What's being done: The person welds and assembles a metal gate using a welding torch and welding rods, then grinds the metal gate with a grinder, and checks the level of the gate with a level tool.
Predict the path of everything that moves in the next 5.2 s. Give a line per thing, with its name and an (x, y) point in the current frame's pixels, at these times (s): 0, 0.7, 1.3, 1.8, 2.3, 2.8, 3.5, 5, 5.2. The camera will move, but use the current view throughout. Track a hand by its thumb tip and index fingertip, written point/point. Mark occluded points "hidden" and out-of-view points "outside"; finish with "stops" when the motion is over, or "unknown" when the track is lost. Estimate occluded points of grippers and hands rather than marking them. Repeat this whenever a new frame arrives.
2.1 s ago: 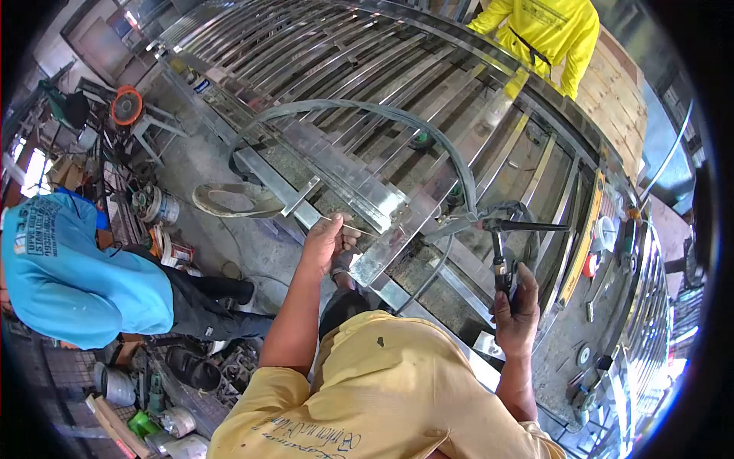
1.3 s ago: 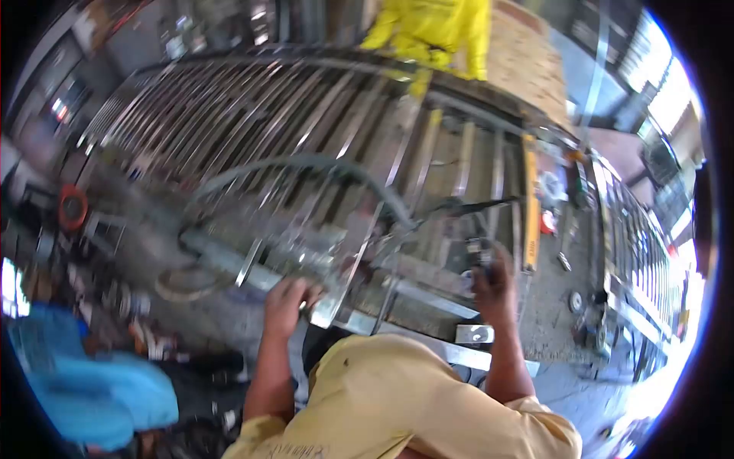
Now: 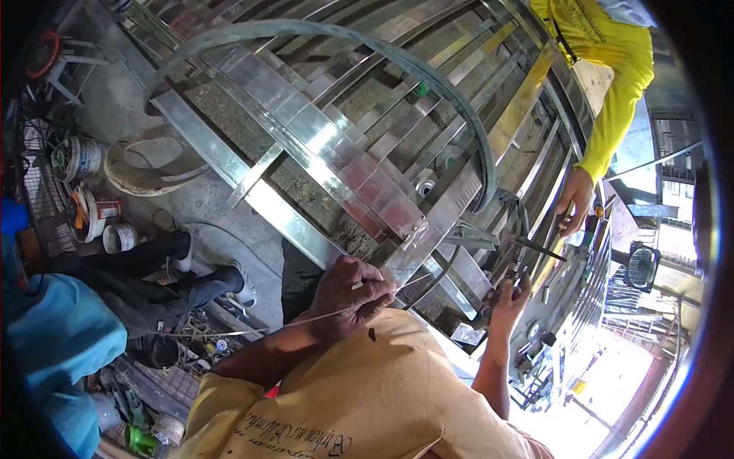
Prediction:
black TIG welding torch: (513, 270) (531, 311) (518, 290) (484, 263) (623, 184) (646, 170) hidden hidden hidden
thin welding filler rod: (287, 325) (265, 316) (281, 313) (275, 292) (273, 322) (299, 375) hidden (535, 297) (526, 323)
left hand: (387, 296)/(392, 287) (350, 290)/(353, 281) (350, 288)/(353, 280) (338, 275)/(344, 267) (363, 308)/(369, 300) (410, 364)/(404, 351) (471, 321)/(473, 305) (387, 300)/(360, 276) (388, 302)/(357, 288)
right hand: (509, 282)/(523, 273) (511, 319)/(533, 298) (510, 316)/(532, 293) (489, 307)/(518, 276) (605, 191)/(614, 181) (628, 152)/(621, 154) (476, 363)/(487, 339) (483, 349)/(494, 338) (500, 353)/(510, 351)

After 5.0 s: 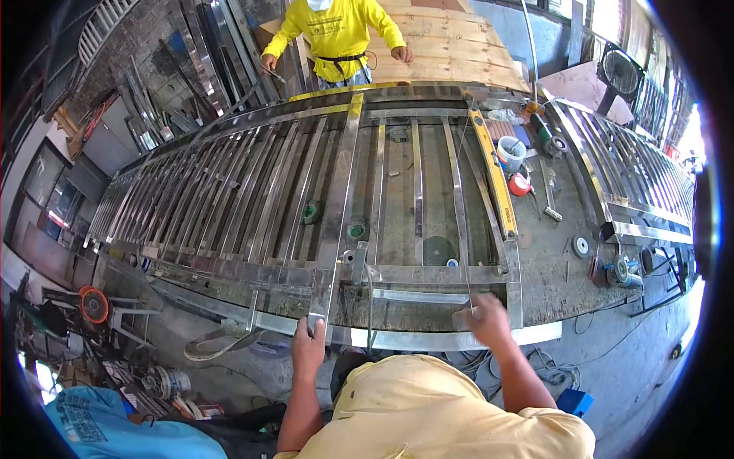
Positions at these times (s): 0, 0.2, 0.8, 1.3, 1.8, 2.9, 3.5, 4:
thin welding filler rod: (466, 235) (520, 255) (522, 299) (521, 308) (522, 307) (520, 297) (521, 296) (519, 287)
left hand: (322, 321)/(310, 321) (321, 322)/(311, 328) (314, 324)/(314, 332) (311, 324)/(315, 330) (310, 325)/(314, 330) (308, 325)/(314, 332) (403, 343)/(404, 326) (525, 344)/(537, 329)
right hand: (469, 311)/(474, 295) (527, 300)/(538, 288) (514, 323)/(520, 324) (513, 323)/(519, 322) (514, 324)/(521, 324) (523, 318)/(522, 327) stops

